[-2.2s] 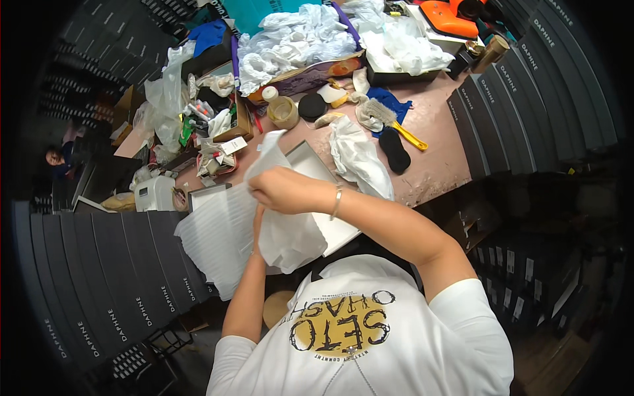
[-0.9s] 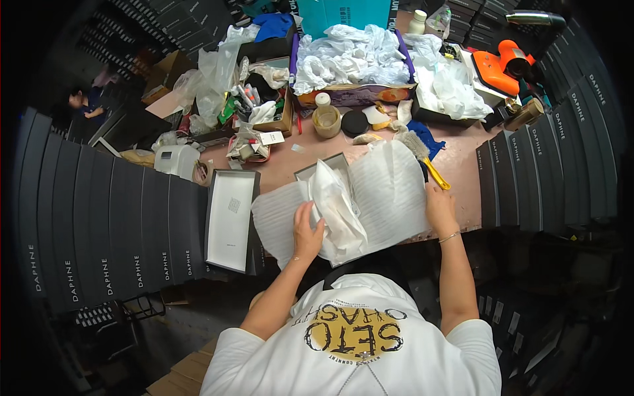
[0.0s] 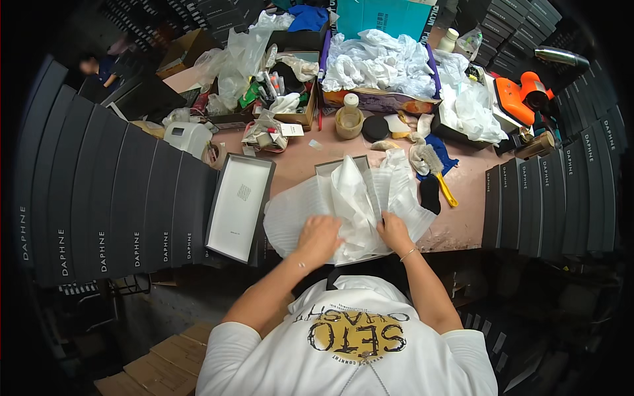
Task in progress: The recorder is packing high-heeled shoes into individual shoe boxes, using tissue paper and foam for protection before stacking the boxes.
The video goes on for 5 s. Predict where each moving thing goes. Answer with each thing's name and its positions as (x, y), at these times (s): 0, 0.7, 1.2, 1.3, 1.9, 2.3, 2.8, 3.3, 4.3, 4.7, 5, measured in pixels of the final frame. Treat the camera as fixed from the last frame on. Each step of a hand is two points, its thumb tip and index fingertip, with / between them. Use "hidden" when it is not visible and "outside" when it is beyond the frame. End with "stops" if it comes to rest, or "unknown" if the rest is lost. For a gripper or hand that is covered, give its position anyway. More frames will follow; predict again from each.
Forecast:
grey shoe box: (349, 206) (349, 206) (349, 206) (349, 206) (344, 210) (340, 194) stops
white foam sheet: (347, 212) (351, 213) (350, 214) (350, 213) (357, 210) (351, 203) (336, 210) (331, 203) stops
white fabric shoe bag: (353, 203) (353, 203) (353, 203) (353, 203) (347, 211) (341, 196) (338, 201) (326, 217) (316, 227) (331, 175) (342, 179)
cream slingback high-heeled shoe: hidden hidden hidden hidden hidden hidden hidden hidden hidden (401, 219) (356, 221)
white tissue paper sheet: hidden hidden hidden hidden hidden hidden hidden hidden hidden (396, 198) (354, 195)
left hand: (333, 237)/(334, 217) (324, 251)/(316, 233) (292, 201)/(286, 198) (287, 198)/(279, 191) (331, 233)/(320, 223) (320, 230)/(324, 216) (329, 221)/(307, 207) (296, 190)/(315, 185) (280, 213)/(293, 207) (326, 200)/(325, 193) (343, 201)/(365, 208)
right hand: (379, 222)/(383, 219) (390, 213)/(392, 204) (335, 263)/(339, 252) (331, 260)/(335, 252) (373, 221)/(378, 205) (375, 215)/(379, 190) (339, 219)/(345, 195) (339, 220)/(337, 195) (315, 245)/(315, 230) (400, 246)/(412, 229) (359, 260)/(371, 239)

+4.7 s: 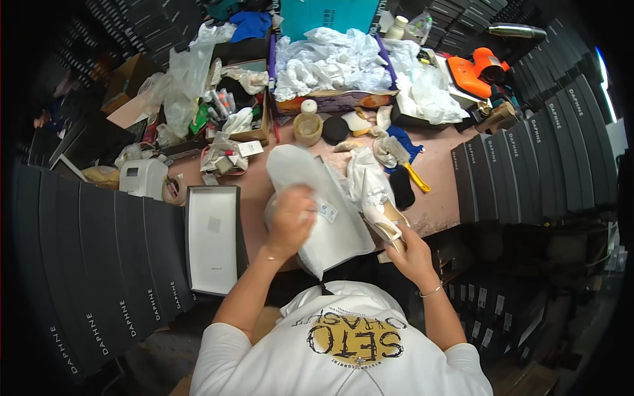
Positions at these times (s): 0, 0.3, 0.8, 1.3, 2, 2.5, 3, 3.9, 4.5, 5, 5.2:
cream slingback high-heeled shoe: (383, 220) (339, 231) (319, 262) (306, 266) (312, 264) (311, 262) (308, 265) (299, 268) stops
white tissue paper sheet: (374, 200) (332, 206) (306, 225) (288, 233) (298, 234) (302, 220) (300, 224) (284, 233) (289, 225) (294, 225) (295, 223)
crumpled tissue wad: hidden (336, 218) (310, 240) (302, 209) stops
left hand: (305, 217)/(302, 211) (321, 214)/(344, 215) (287, 239)/(317, 236) (275, 227)/(302, 224) (289, 220)/(306, 220) (290, 217)/(308, 219) (287, 219)/(305, 219) (268, 224)/(283, 223) (276, 220)/(290, 216) (279, 221)/(296, 216) (276, 222)/(296, 217)
right hand: (388, 247)/(396, 227) (351, 270)/(358, 247) (320, 249)/(322, 243) (305, 246)/(298, 222) (310, 251)/(310, 245) (308, 255)/(307, 248) (306, 255)/(306, 249) (270, 253)/(271, 248) (301, 267)/(295, 260) (299, 257)/(297, 244) (321, 243)/(319, 231)

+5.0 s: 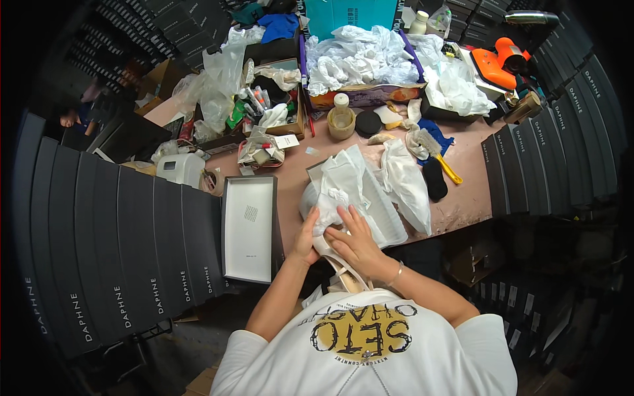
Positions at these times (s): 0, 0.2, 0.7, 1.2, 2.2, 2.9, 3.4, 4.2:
cream slingback high-heeled shoe: (336, 252) (335, 251) (328, 251) (334, 252) (337, 247) (331, 259) (329, 258) (325, 244)
white tissue paper sheet: (329, 213) (330, 211) (321, 213) (327, 217) (333, 211) (345, 229) (341, 223) (338, 207)
white toe insert card: (355, 235) (355, 236) (356, 235) (352, 254) (329, 233) hidden hidden hidden
left hand: (315, 209)/(331, 205) (312, 209)/(332, 206) (303, 216)/(323, 210) (312, 216)/(330, 213) (317, 204)/(336, 204) (335, 244)/(334, 221) (333, 240)/(334, 219) (319, 225)/(316, 209)
right hand: (333, 243)/(332, 231) (356, 229)/(353, 217) (363, 230)/(362, 214) (356, 254)/(360, 250) (336, 240)/(337, 226) (369, 226)/(360, 213) (353, 244)/(344, 237) (354, 203)/(353, 199)

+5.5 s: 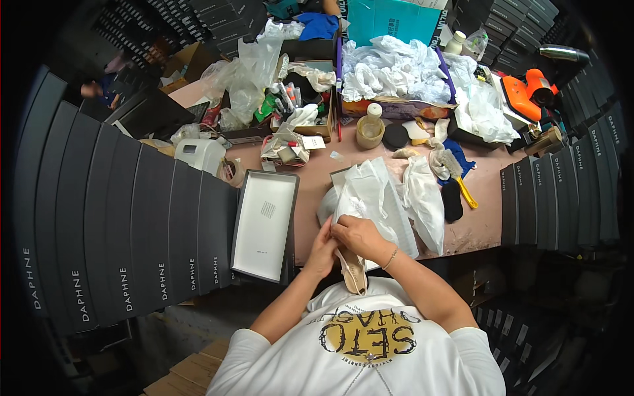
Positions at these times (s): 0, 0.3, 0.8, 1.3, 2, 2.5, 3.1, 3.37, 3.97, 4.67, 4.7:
white fabric shoe bag: (424, 201) (424, 201) (424, 201) (424, 201) (424, 201) (424, 201) (425, 197) (380, 186) (360, 248) (317, 164) (316, 168)
cream slingback high-heeled shoe: (350, 249) (348, 252) (335, 253) (348, 254) (353, 251) (364, 243) (379, 204) stops
cream slingback high-heeled shoe: hidden hidden hidden hidden hidden hidden hidden hidden (393, 234) (388, 204) (383, 207)
white tissue paper sheet: (349, 206) (346, 216) (330, 223) (344, 214) (353, 220) (353, 210) (368, 186) stops
crumpled tissue wad: (358, 203) (358, 203) (371, 209) (347, 233) (354, 240) (359, 227) hidden hidden hidden hidden hidden
left hand: (336, 233)/(334, 215) (337, 230)/(331, 210) (331, 236)/(322, 219) (342, 250)/(336, 211) (352, 244)/(344, 213) (353, 225)/(345, 209) (387, 227)/(390, 221) (368, 216)/(384, 214) (344, 252)/(349, 239) (326, 210)/(321, 193) (327, 210)/(326, 194)
right hand: (338, 238)/(338, 234) (339, 256)/(339, 251) (370, 214)/(370, 203) (345, 247)/(342, 240) (356, 246)/(364, 208) (360, 229)/(367, 208) (432, 217)/(436, 200) (406, 218)/(408, 202) (397, 241)/(396, 221) (406, 234)/(407, 220) (401, 241)/(399, 227)

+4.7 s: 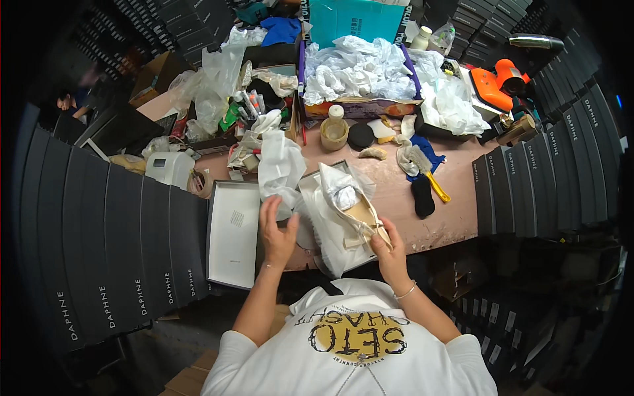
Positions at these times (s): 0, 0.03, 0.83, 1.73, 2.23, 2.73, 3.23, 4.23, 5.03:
cream slingback high-heeled shoe: (354, 206) (349, 209) (321, 264) (321, 262) (315, 260) (313, 263) (300, 265) (306, 262) (306, 263)
white tissue paper sheet: (355, 183) (352, 186) (306, 227) (307, 224) (308, 225) (303, 230) (327, 231) (310, 227) (333, 225)
crumpled tissue wad: (345, 198) (340, 201) (314, 244) (324, 203) stops
white toe insert card: hidden hidden hidden hidden (337, 192) (337, 192) (337, 192) (329, 210) hidden
left hand: (294, 216)/(287, 199) (294, 216)/(292, 200) (293, 230)/(315, 227) (295, 227)/(317, 224) (288, 227)/(309, 224) (282, 230)/(302, 227) (284, 223)/(316, 227) (279, 233)/(307, 232) (287, 228)/(320, 229)
right hand: (374, 235)/(374, 221) (369, 242)/(367, 228) (325, 257)/(320, 244) (322, 255)/(323, 251) (308, 263)/(306, 253) (281, 250)/(298, 242) (337, 235)/(336, 224) (336, 226)/(338, 219) (337, 223)/(342, 206)

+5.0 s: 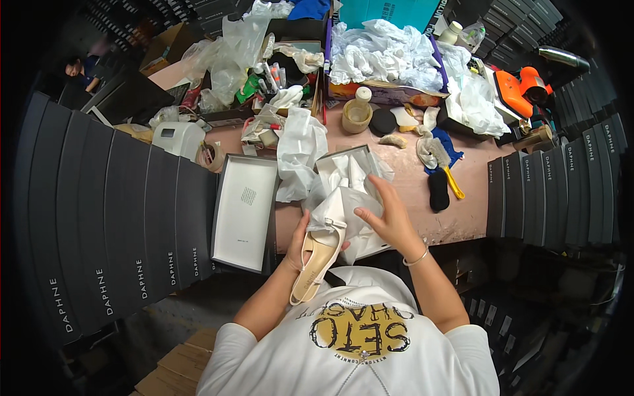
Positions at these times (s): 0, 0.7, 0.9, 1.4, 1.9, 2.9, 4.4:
cream slingback high-heeled shoe: (320, 247) (323, 251) (328, 243) (329, 246) (331, 245) (332, 262) (338, 233)
white tissue paper sheet: (352, 210) (359, 220) (343, 206) (364, 195) (370, 208) (349, 233) (366, 188)
left hand: (302, 209)/(336, 213) (314, 230)/(334, 225) (323, 219)/(329, 208) (310, 215)/(344, 214) (333, 232)/(338, 214) (344, 244)/(345, 216) (333, 215)/(335, 203)
right hand: (356, 208)/(363, 191) (377, 216)/(377, 217) (358, 207)/(358, 205) (392, 176)/(391, 176) (405, 196)/(400, 196) (360, 236)/(357, 222) (389, 179)/(386, 178)

